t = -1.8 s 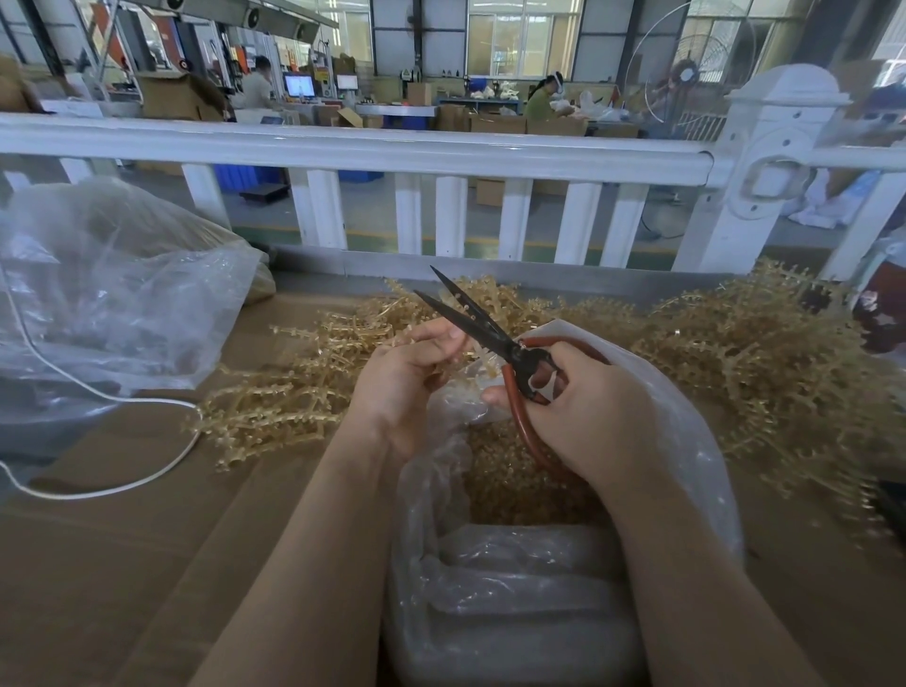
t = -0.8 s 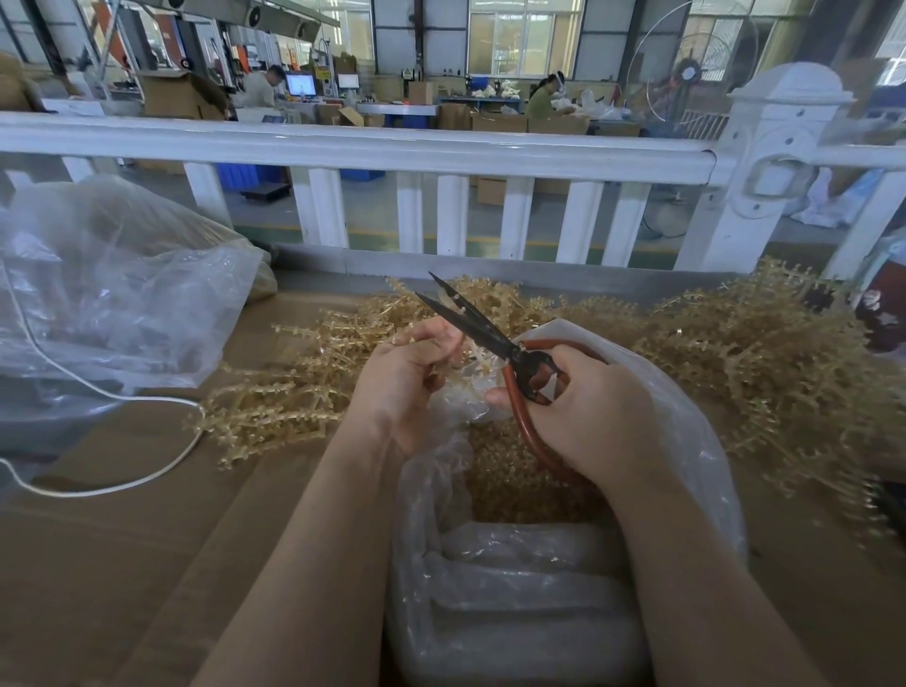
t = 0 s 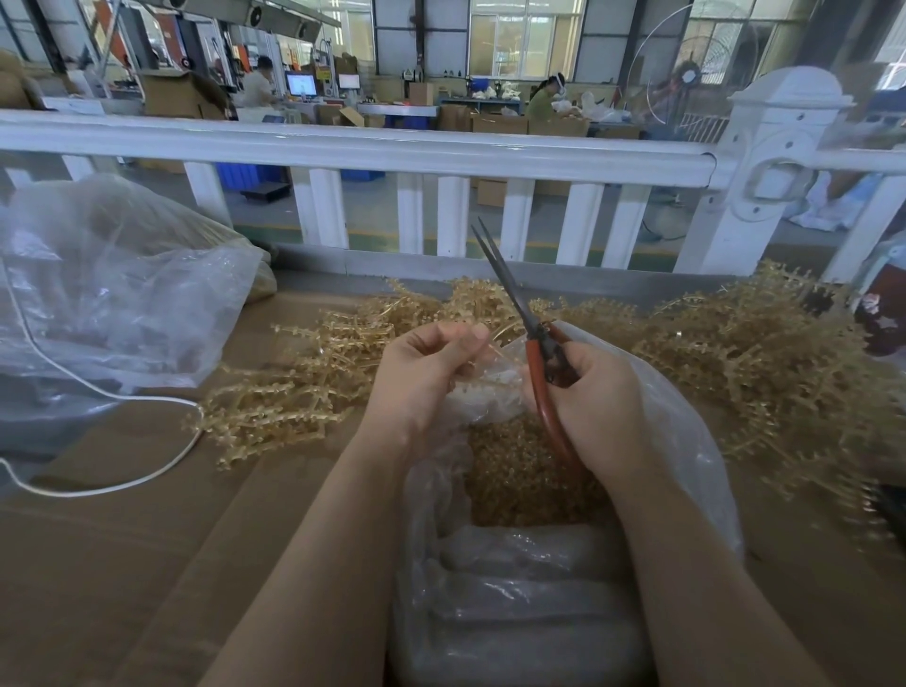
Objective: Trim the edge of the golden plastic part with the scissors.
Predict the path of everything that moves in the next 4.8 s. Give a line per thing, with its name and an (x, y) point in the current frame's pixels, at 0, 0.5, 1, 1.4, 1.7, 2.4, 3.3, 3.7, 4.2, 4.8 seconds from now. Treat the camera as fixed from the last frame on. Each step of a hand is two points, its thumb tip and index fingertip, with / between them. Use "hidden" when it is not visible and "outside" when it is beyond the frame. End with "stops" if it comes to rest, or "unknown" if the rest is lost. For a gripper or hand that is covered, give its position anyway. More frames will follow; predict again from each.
red-handled scissors: (538, 337) (534, 339) (521, 359) (521, 356) (521, 354) (522, 353) (544, 328) (584, 312) (607, 304) (536, 338)
golden plastic sprig: (494, 341) (480, 349) (465, 354) (466, 352) (467, 350) (470, 350) (502, 344) (524, 334) (531, 325) (458, 314)
left hand: (489, 330)/(486, 338) (474, 338)/(468, 342) (463, 344)/(475, 343) (470, 332)/(478, 346) (466, 334)/(477, 334) (471, 334)/(485, 330) (483, 336)/(487, 337) (489, 329)/(475, 311) (532, 371)/(530, 376) (470, 327)/(465, 324)
right hand: (516, 363)/(522, 376) (502, 366)/(530, 350) (490, 387)/(528, 358) (492, 385)/(527, 374) (491, 385)/(527, 373) (491, 380)/(526, 366) (508, 363)/(517, 378) (535, 348)/(540, 358) (554, 333)/(554, 352) (495, 372)/(522, 373)

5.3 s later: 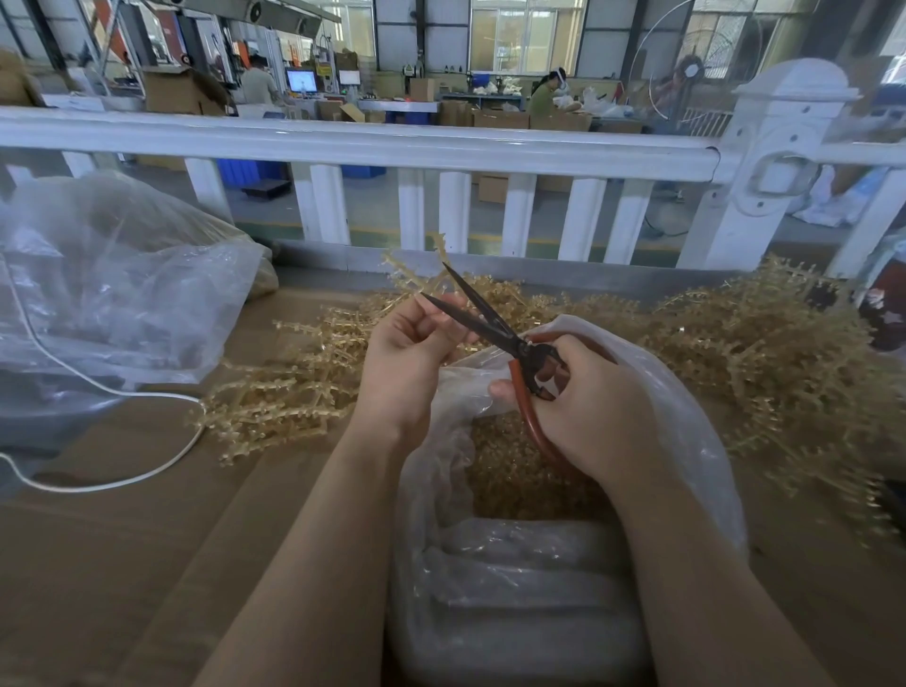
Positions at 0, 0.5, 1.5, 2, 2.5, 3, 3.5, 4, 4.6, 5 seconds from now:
red-handled scissors: (522, 350) (519, 352) (521, 349) (523, 350) (523, 352) (546, 325) (544, 321) (523, 346) stops
golden plastic sprig: (444, 292) (441, 292) (455, 295) (452, 301) (455, 303) (500, 333) (503, 332) (482, 315) (474, 317) (474, 317)
left hand: (461, 323)/(465, 309) (457, 323)/(463, 313) (469, 329)/(473, 326) (468, 343)/(473, 331) (467, 343)/(474, 330) (511, 356)/(509, 353) (509, 337)/(502, 341) (466, 320)/(482, 333) stops
right hand: (490, 383)/(524, 357) (490, 384)/(523, 370) (490, 383)/(521, 364) (494, 379)/(527, 360) (495, 376)/(521, 363) (508, 352)/(518, 368) (516, 356)/(521, 365) (486, 378)/(525, 361) (490, 382)/(533, 359) (493, 376)/(534, 371)

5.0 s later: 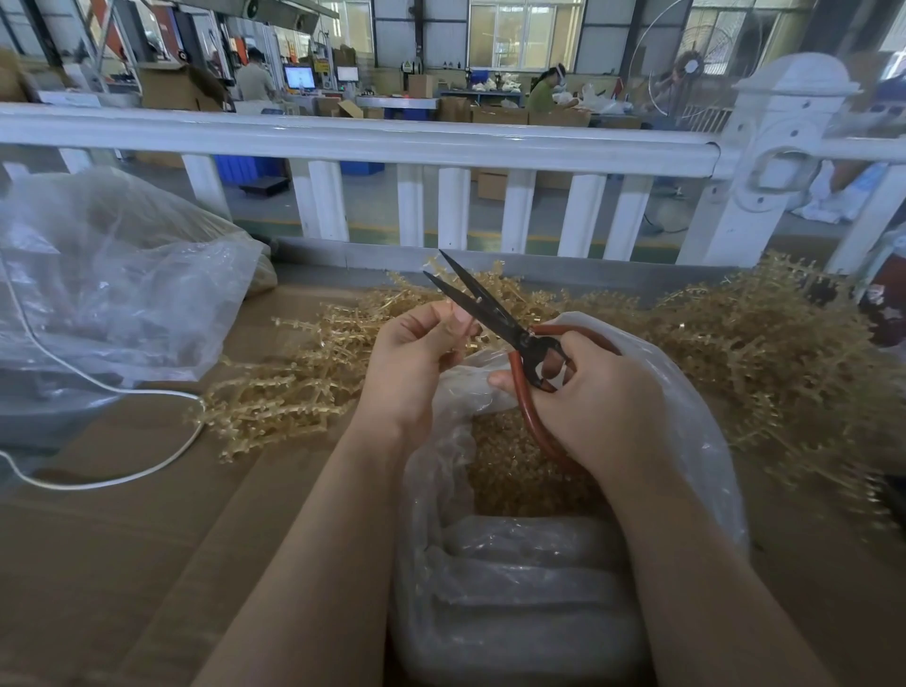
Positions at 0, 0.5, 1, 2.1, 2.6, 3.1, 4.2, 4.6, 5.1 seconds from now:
red-handled scissors: (527, 344) (520, 350) (524, 344) (525, 343) (526, 342) (526, 342) (526, 343) (526, 343) (545, 320)
golden plastic sprig: (474, 313) (476, 314) (475, 317) (480, 329) (484, 327) (483, 329) (483, 325) (483, 325) (505, 331)
left hand: (471, 311)/(483, 329) (466, 324)/(471, 316) (463, 321)/(470, 327) (477, 326)/(480, 327) (477, 324)/(479, 320) (478, 323)/(482, 321) (482, 324)/(482, 326) (483, 323)/(479, 328) (491, 338)/(495, 336)
right hand: (494, 372)/(534, 367) (487, 376)/(523, 358) (495, 375)/(530, 359) (495, 372)/(543, 373) (496, 374)/(540, 374) (495, 372)/(536, 370) (492, 375)/(533, 365) (490, 376)/(528, 367) (515, 351)/(526, 363)

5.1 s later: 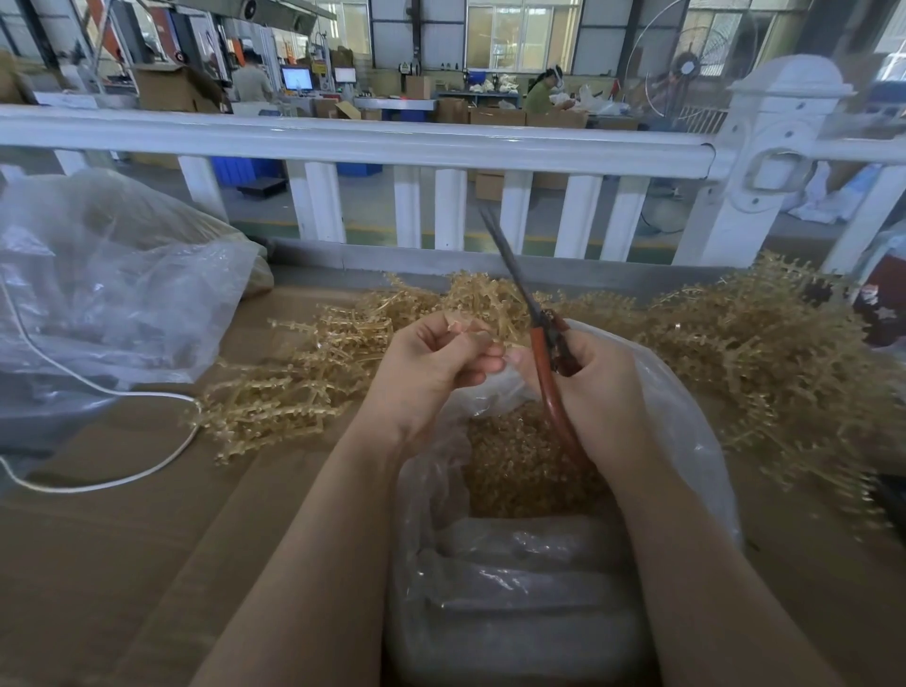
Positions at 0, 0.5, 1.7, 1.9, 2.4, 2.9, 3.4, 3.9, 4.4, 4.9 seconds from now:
red-handled scissors: (541, 322) (538, 328) (519, 346) (520, 347) (561, 316) (576, 303) (530, 337) (523, 348) stops
golden plastic sprig: (501, 333) (496, 331) (479, 329) (480, 330) (513, 343) (526, 342) (453, 289) (441, 284) stops
left hand: (487, 340)/(491, 338) (475, 322)/(483, 325) (458, 327)/(480, 322) (461, 324)/(481, 323) (472, 336)/(485, 335) (520, 390)/(529, 374) (471, 312)/(473, 313) (456, 314)/(467, 306) stops
right hand: (512, 352)/(522, 365) (512, 349)/(531, 369) (486, 374)/(522, 366) (490, 376)/(519, 369) (529, 343)/(536, 367) (533, 330)/(535, 356) (492, 365)/(520, 375) (489, 376)/(524, 354) (496, 369)/(524, 353) (498, 372)/(525, 353)

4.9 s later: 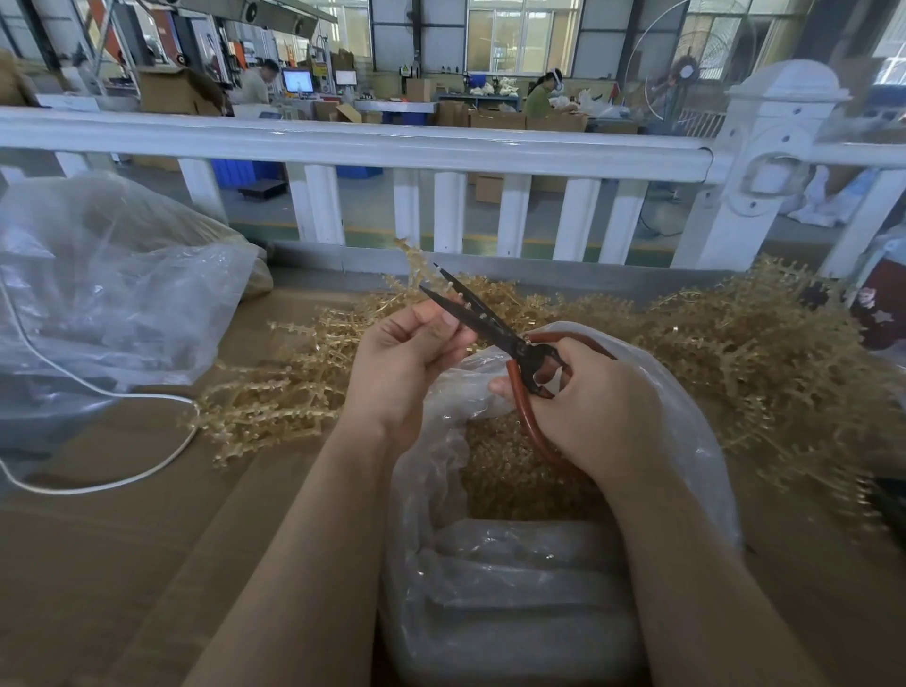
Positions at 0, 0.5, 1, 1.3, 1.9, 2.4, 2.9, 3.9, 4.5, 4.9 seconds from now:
red-handled scissors: (521, 350) (520, 350) (533, 339) (535, 327) (546, 321) (542, 325) (528, 358) (524, 366) stops
golden plastic sprig: (440, 290) (450, 297) (454, 307) (492, 324) (498, 330) (476, 340) (444, 341) (435, 344) (438, 346) (441, 350)
left hand: (457, 321)/(466, 316) (469, 325)/(478, 324) (473, 330)/(478, 324) (507, 352)/(511, 347) (498, 331)/(452, 291) (501, 351)/(500, 345) (468, 337)/(483, 339) (464, 343)/(480, 338) (469, 353)/(476, 345) (463, 351)/(472, 346)
right hand: (495, 376)/(522, 356) (495, 369)/(521, 358) (498, 365)/(522, 361) (506, 363)/(512, 362) (516, 360)/(518, 362) (513, 359)/(515, 361) (490, 393)/(522, 365) (495, 392)/(520, 380) (497, 391)/(520, 377) (498, 391)/(517, 366)

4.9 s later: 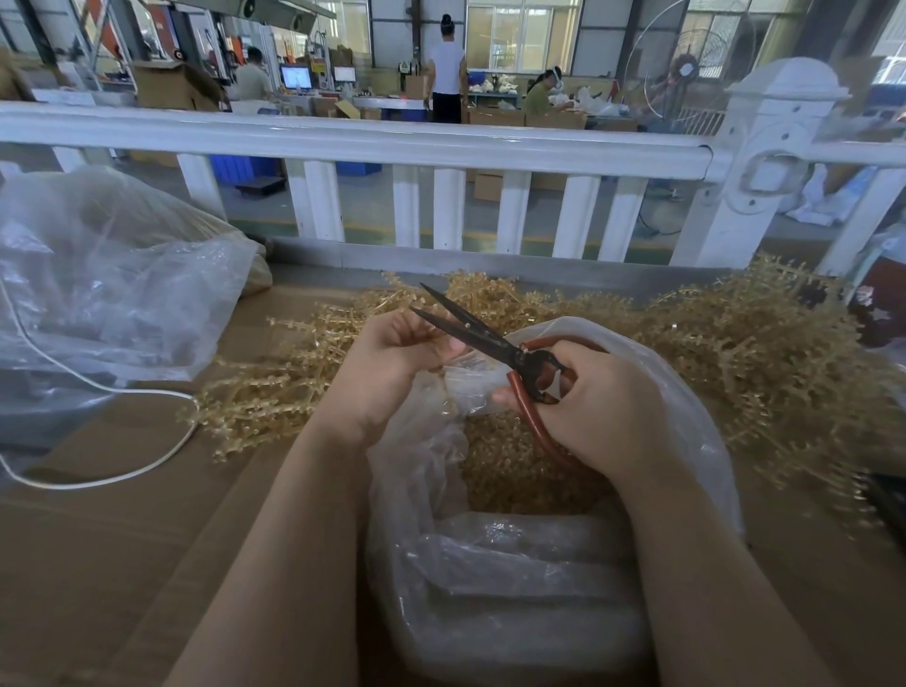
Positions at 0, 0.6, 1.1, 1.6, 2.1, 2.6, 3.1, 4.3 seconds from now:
golden plastic sprig: (440, 346) (438, 346) (443, 346) (444, 337) (456, 340) (457, 343) (461, 343) (469, 348)
left hand: (462, 346)/(472, 341) (457, 344)/(464, 337) (471, 360)/(483, 351) (454, 330)/(465, 338) (470, 338)/(476, 333) (452, 324)/(463, 322) (458, 333)/(479, 329) (463, 326)/(476, 339)
right hand: (497, 386)/(516, 362) (498, 384)/(520, 365) (490, 393)/(513, 368) (496, 386)/(521, 373) (501, 382)/(528, 363) (504, 379)/(528, 370) (518, 369)/(527, 357) (513, 365)/(529, 371)

